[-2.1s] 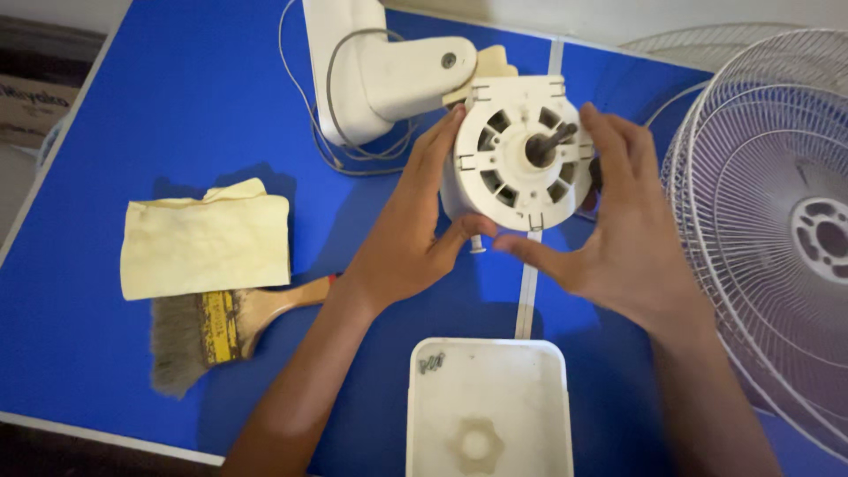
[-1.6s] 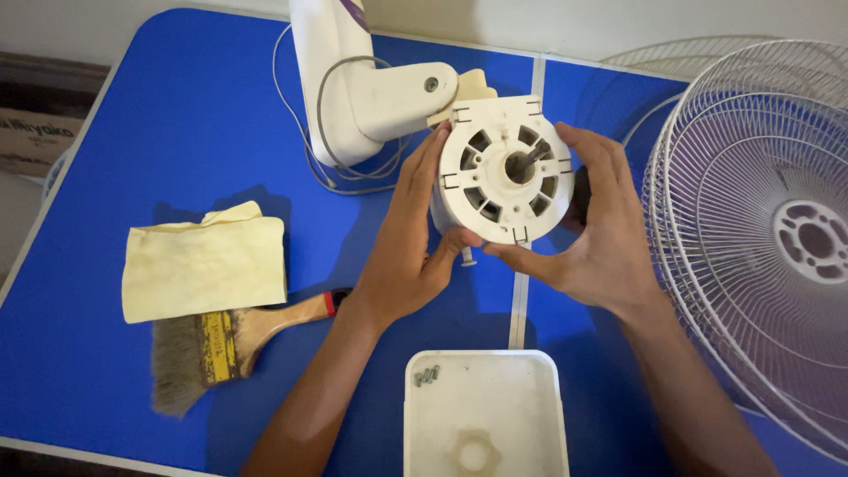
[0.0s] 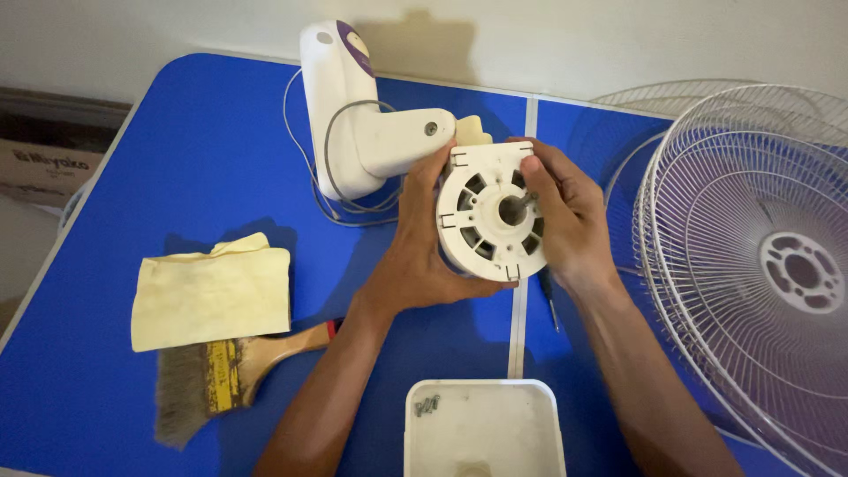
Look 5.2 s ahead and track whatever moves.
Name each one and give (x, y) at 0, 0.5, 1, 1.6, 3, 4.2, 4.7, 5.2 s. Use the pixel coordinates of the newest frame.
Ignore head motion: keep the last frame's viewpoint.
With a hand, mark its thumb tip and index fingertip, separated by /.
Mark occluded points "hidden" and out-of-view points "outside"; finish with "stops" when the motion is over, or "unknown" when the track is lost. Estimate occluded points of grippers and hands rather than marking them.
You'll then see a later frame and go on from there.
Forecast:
left hand: (512, 284)/(447, 144) (511, 282)/(445, 142) (510, 283)/(450, 141) (512, 276)/(449, 139) (510, 272)/(445, 176) (516, 263)/(441, 175) (519, 264)/(440, 184) (519, 263)/(438, 181)
right hand: (531, 160)/(510, 146) (530, 125)/(537, 161) (529, 115)/(540, 177) (536, 140)/(552, 205) (512, 269)/(560, 187) (512, 255)/(521, 207) (503, 261)/(545, 215) (471, 270)/(461, 220)

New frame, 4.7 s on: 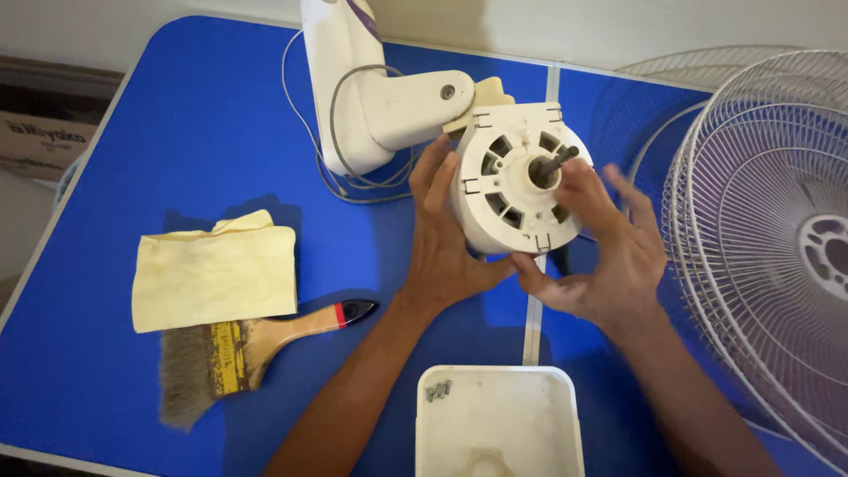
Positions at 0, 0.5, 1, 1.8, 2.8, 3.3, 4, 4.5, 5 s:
white wall fan body with motor housing and purple control panel: (514, 178) (513, 178) (505, 184) (513, 183) (540, 164) (547, 178) (566, 200) (565, 202) (559, 207)
left hand: (532, 246)/(449, 157) (532, 244)/(447, 154) (529, 238)/(460, 160) (520, 236)/(484, 174) (439, 145)/(429, 88) (454, 166)/(447, 99) (440, 130)/(445, 85) (447, 139)/(447, 96) (442, 149)/(446, 92)
right hand: (515, 242)/(563, 191) (481, 252)/(471, 197) (469, 241)/(511, 166) (470, 239)/(563, 122) (526, 202)/(629, 157) (543, 211)/(624, 159) (604, 271)/(592, 178) (600, 270)/(593, 178) (578, 275)/(593, 193)

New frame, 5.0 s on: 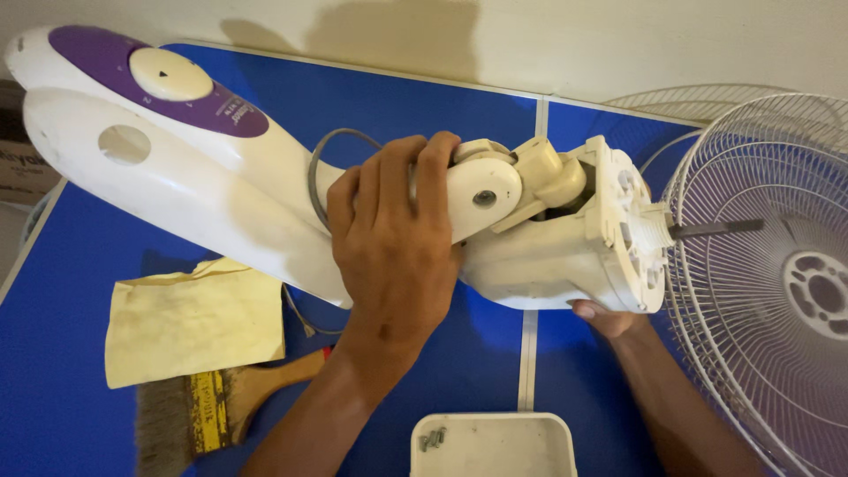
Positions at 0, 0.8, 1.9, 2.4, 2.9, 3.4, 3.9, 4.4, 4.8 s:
white wall fan body with motor housing and purple control panel: (562, 248) (560, 240) (526, 275) (526, 292) (516, 283) (520, 278) (526, 279) (527, 273) (501, 251)
left hand: (442, 192)/(448, 140) (452, 202)/(440, 145) (457, 192)/(400, 152) (446, 179)/(406, 160) (439, 177)/(399, 178) (440, 175)/(401, 179) (447, 177)/(414, 175) (447, 184)/(434, 146) (387, 204)/(415, 145)
right hand: (577, 309)/(591, 224) (556, 300)/(579, 221) (575, 289)/(588, 229) (616, 265)/(558, 234) (555, 316)/(586, 300) (593, 314)/(582, 290) (607, 282)/(575, 263) (552, 304)/(565, 236) (552, 261)/(536, 215)

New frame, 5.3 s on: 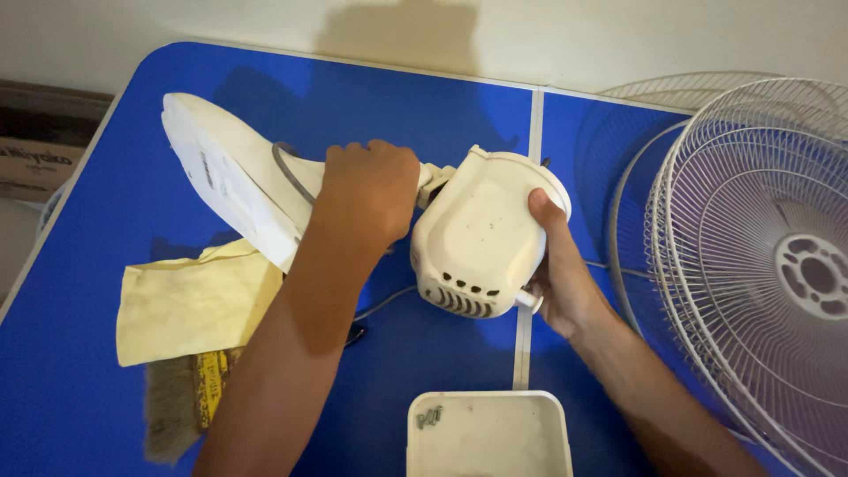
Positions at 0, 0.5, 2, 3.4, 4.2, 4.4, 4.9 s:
white wall fan body with motor housing and purple control panel: (486, 229) (488, 228) (521, 230) (451, 233) (453, 234) (454, 232) (475, 206)
left hand: (386, 197)/(394, 183) (390, 192)/(396, 180) (427, 172)/(414, 119) (352, 224)/(349, 177) (348, 209)/(344, 184) (347, 207)/(345, 183) (368, 203)/(364, 181)
right hand: (543, 193)/(494, 202) (544, 193)/(500, 200) (484, 278)/(590, 207) (485, 290)/(485, 287) (516, 229)/(522, 211) (519, 228)/(525, 211) (530, 196)/(531, 183)

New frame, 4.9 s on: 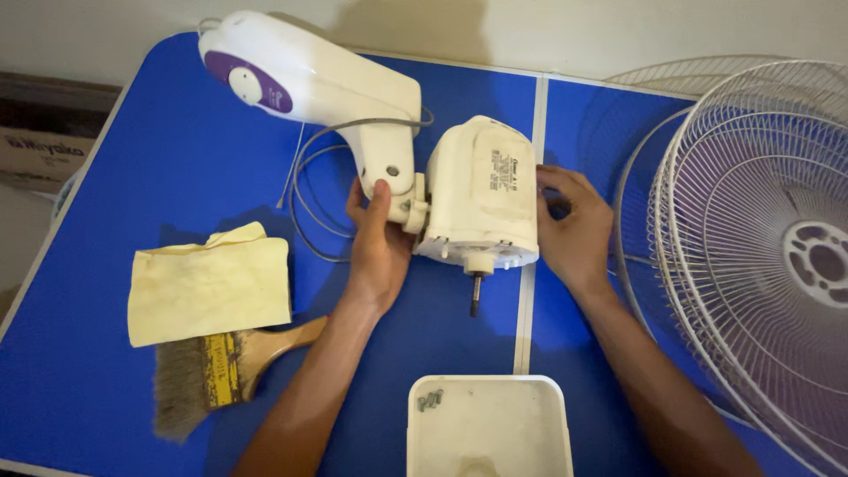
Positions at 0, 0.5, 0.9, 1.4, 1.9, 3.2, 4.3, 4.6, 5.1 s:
white wall fan body with motor housing and purple control panel: (481, 193) (487, 189) (483, 182) (485, 177) (488, 171) (501, 168) (453, 164) (446, 164) (446, 163)
left hand: (375, 189)/(372, 169) (410, 189)/(450, 180) (464, 205)/(446, 166) (477, 182)/(419, 134) (468, 178)/(421, 129) (486, 165)/(442, 122) (403, 180)/(424, 180) (397, 180)/(412, 214) (414, 222)/(435, 177)
right hand: (537, 183)/(538, 170) (442, 256)/(477, 223) (504, 231)/(524, 222) (527, 223)/(527, 219) (528, 217)/(528, 213) (556, 234)/(538, 224) (492, 159)/(479, 192) (487, 151)/(474, 189) (474, 156)/(471, 198)

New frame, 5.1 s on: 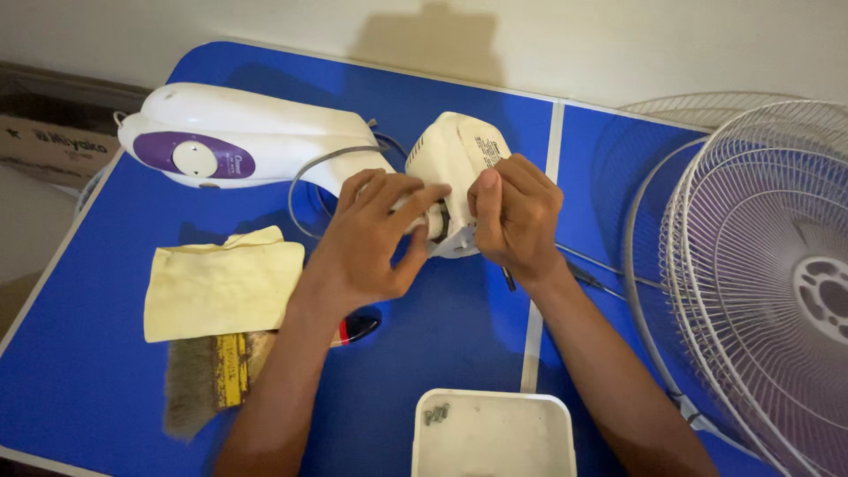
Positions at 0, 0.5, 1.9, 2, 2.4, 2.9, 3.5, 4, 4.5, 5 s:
left hand: (425, 227)/(447, 185) (437, 244)/(451, 197) (442, 226)/(457, 191) (441, 225)/(457, 190) (434, 228)/(457, 192) (434, 232)/(452, 193) (433, 233)/(451, 194) (431, 240)/(449, 191) (496, 234)/(489, 208) (502, 234)/(493, 204)
right hand: (486, 166)/(481, 207) (487, 169)/(477, 213) (475, 186)/(466, 226) (484, 178)/(471, 221) (496, 237)/(520, 199) (491, 236)/(511, 195) (487, 232)/(515, 200) (515, 224)/(526, 199) (514, 229)/(526, 200) (509, 234)/(515, 196)

